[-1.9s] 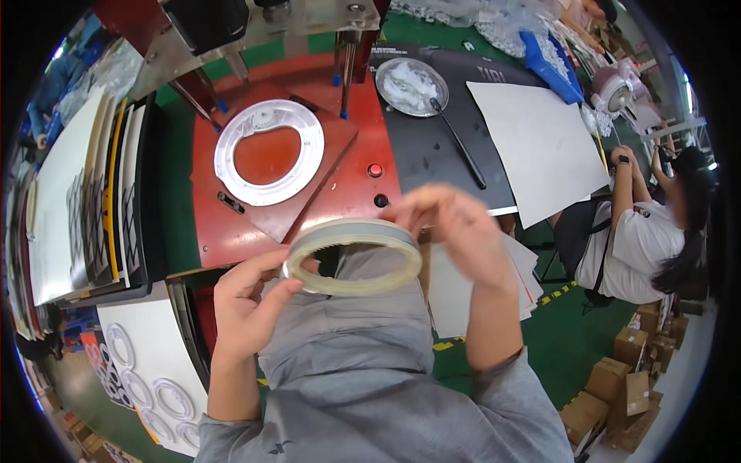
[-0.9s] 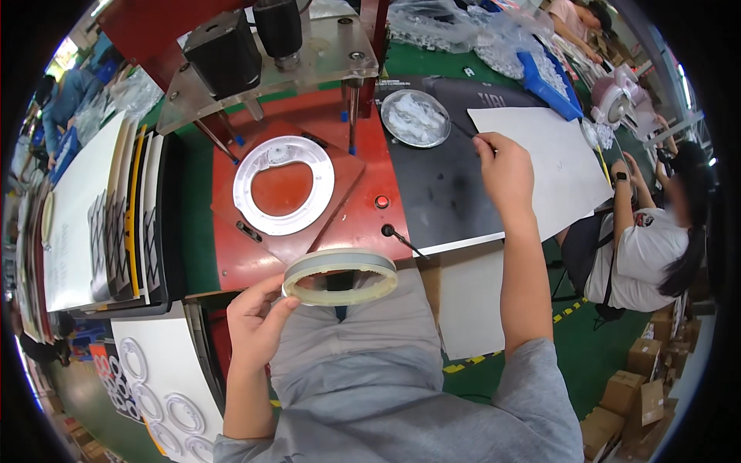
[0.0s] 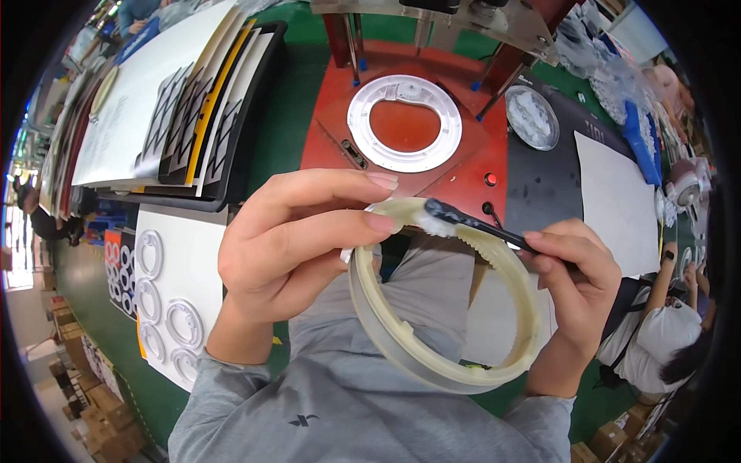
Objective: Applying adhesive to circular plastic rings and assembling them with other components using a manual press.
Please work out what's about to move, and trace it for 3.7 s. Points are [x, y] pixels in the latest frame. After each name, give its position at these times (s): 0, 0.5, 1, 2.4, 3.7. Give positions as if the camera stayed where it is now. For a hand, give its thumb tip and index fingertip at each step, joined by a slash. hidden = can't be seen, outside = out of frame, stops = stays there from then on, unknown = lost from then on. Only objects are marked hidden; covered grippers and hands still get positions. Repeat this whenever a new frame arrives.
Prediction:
cream toothed plastic ring: [446, 295] [412, 312] [411, 311] [422, 128] [427, 99]
black adhesive brush: [492, 229] [493, 268] [493, 339] [546, 180] [546, 180]
left hand: [359, 244]/[379, 213] [326, 272]/[340, 244] [360, 324]/[384, 319] [354, 121]/[345, 116] [443, 127]/[429, 98]
right hand: [537, 258]/[532, 235] [552, 320]/[546, 279] [568, 335]/[556, 315] [372, 171]/[394, 148] unknown

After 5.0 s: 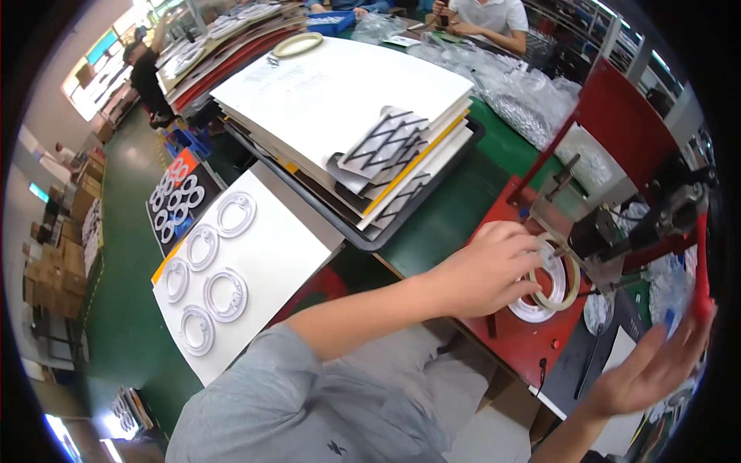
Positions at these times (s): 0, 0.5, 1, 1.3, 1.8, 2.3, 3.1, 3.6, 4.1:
left hand: [526, 289]/[530, 263] [473, 257]/[470, 231] [471, 256]/[470, 232] [466, 250]/[468, 227] [501, 289]/[511, 285] [497, 288]/[504, 286] [498, 286]/[503, 280] [494, 284]/[500, 280] [486, 296]/[505, 285]
right hand: [655, 342]/[680, 318] [545, 361]/[563, 337] [567, 347]/[575, 327] [552, 322]/[562, 305] [537, 306]/[540, 292] [533, 303]/[538, 291] stops

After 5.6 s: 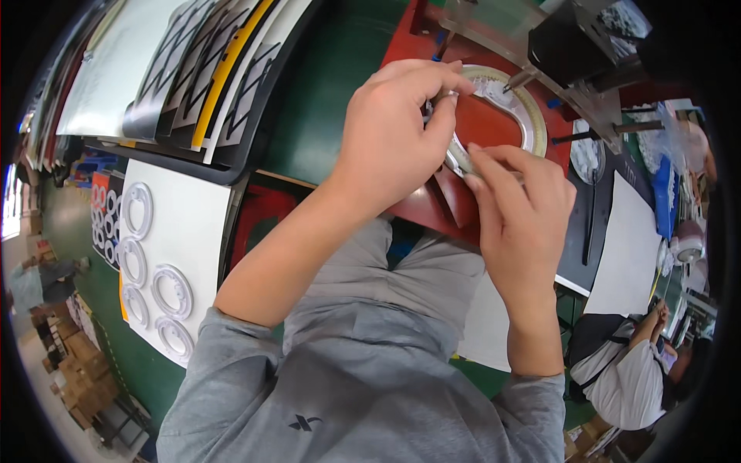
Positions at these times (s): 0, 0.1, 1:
left hand: [448, 98]/[464, 85] [448, 100]/[464, 87] [457, 92]/[436, 61]
right hand: [478, 183]/[475, 151] [489, 169]/[504, 131] unknown

